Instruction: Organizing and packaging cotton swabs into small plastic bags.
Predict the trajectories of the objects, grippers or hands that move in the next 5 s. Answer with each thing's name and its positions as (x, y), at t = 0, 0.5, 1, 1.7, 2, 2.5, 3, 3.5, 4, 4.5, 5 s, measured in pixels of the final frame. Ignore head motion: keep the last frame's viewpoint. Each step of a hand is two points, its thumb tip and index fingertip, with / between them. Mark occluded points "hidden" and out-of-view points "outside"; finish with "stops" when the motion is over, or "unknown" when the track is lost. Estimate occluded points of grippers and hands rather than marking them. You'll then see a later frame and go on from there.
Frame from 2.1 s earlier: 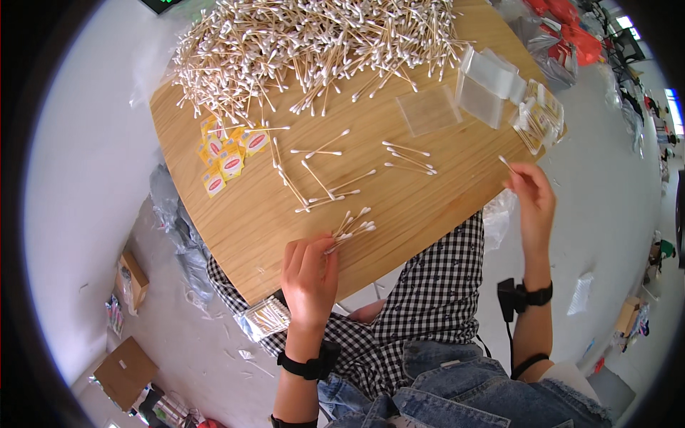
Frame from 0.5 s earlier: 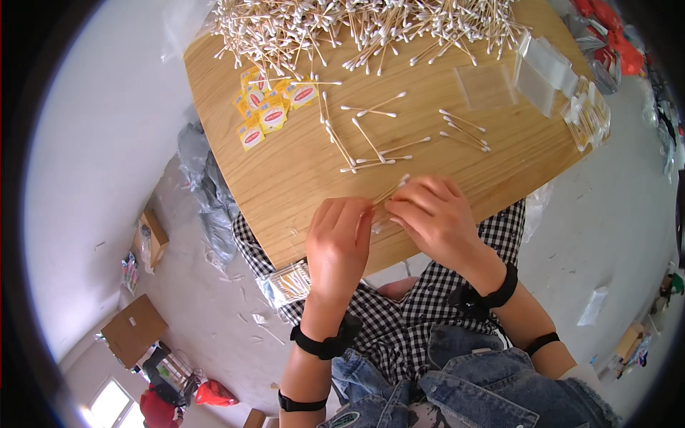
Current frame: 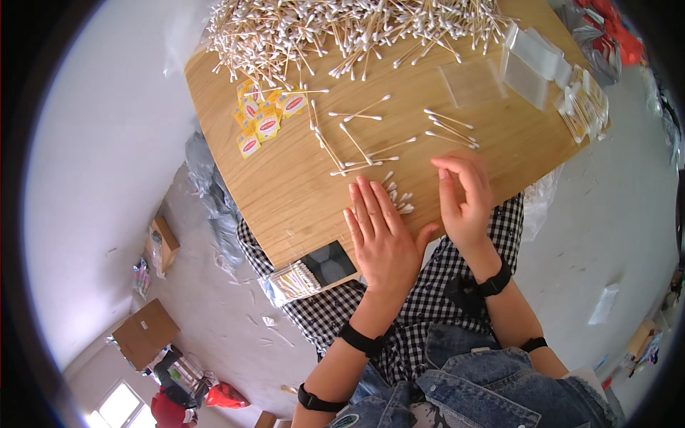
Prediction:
small bunch of cotton swabs: (387, 200) (385, 199) (374, 203) (377, 203) (382, 202) (377, 188) (378, 185) (378, 204) (371, 204) stops
left hand: (435, 223)/(373, 182) (425, 224)/(367, 181) (418, 228)/(357, 187) (398, 245)/(345, 188) (419, 244)/(353, 195) (425, 220)/(359, 167) (428, 213)/(357, 163) (438, 245)/(376, 190) (311, 253)/(283, 222) (311, 243)/(302, 198) (322, 238)/(310, 186)
right hand: (444, 171)/(438, 162) (444, 167)/(441, 158) (441, 168)/(439, 161) (445, 170)/(441, 163) (447, 166)/(440, 158) (444, 168)/(438, 159) (442, 166)/(436, 158) (442, 165)/(436, 157) (391, 228)/(391, 179) (408, 201)/(415, 149) (412, 202)/(401, 152)

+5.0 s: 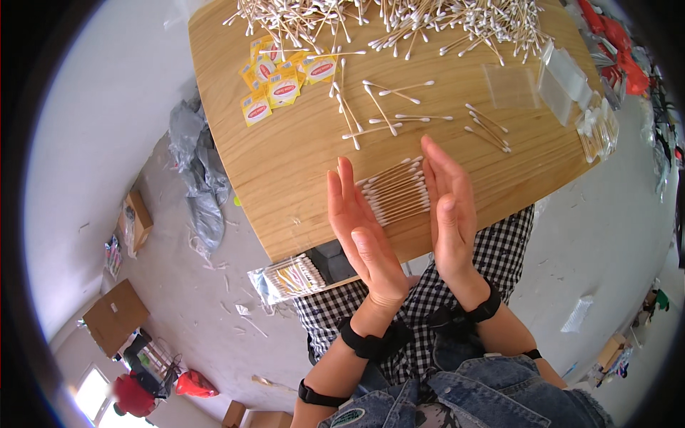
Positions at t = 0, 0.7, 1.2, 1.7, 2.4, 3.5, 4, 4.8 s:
single wooden cotton swab: hidden hidden hidden hidden hidden (397, 197) (468, 187) hidden
left hand: (350, 231)/(329, 168) (335, 215)/(323, 149) (347, 236)/(326, 170) (315, 266)/(259, 223) (455, 273)/(422, 209) unknown
right hand: (455, 198)/(435, 143) (468, 173)/(425, 122) (474, 196)/(428, 141) (475, 179)/(471, 152) (448, 185)/(443, 179) (412, 205)/(412, 196) (476, 192)/(470, 185) (570, 203)/(575, 189)

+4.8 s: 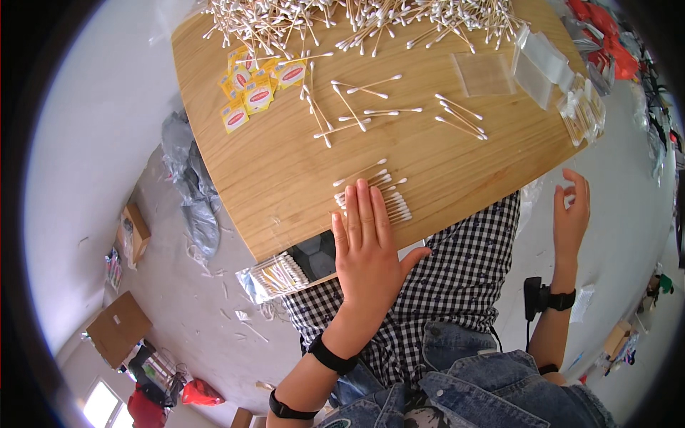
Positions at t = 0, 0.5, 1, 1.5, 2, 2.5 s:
small bunch of cotton swabs: (372, 200) (372, 200) (372, 200) (375, 200) (381, 194) (389, 192)
single wooden cotton swab: hidden hidden hidden hidden (379, 206) (399, 200)
left hand: (426, 251)/(370, 190) (308, 224)/(288, 165) (303, 241)/(297, 163) (383, 277)/(342, 211) (425, 281)/(392, 225) (423, 276)/(395, 217)
right hand: (560, 189)/(564, 174) (440, 161)/(408, 123) (449, 175)/(400, 129) (436, 185)/(435, 162) (387, 214)/(386, 205) (404, 209)/(394, 196)

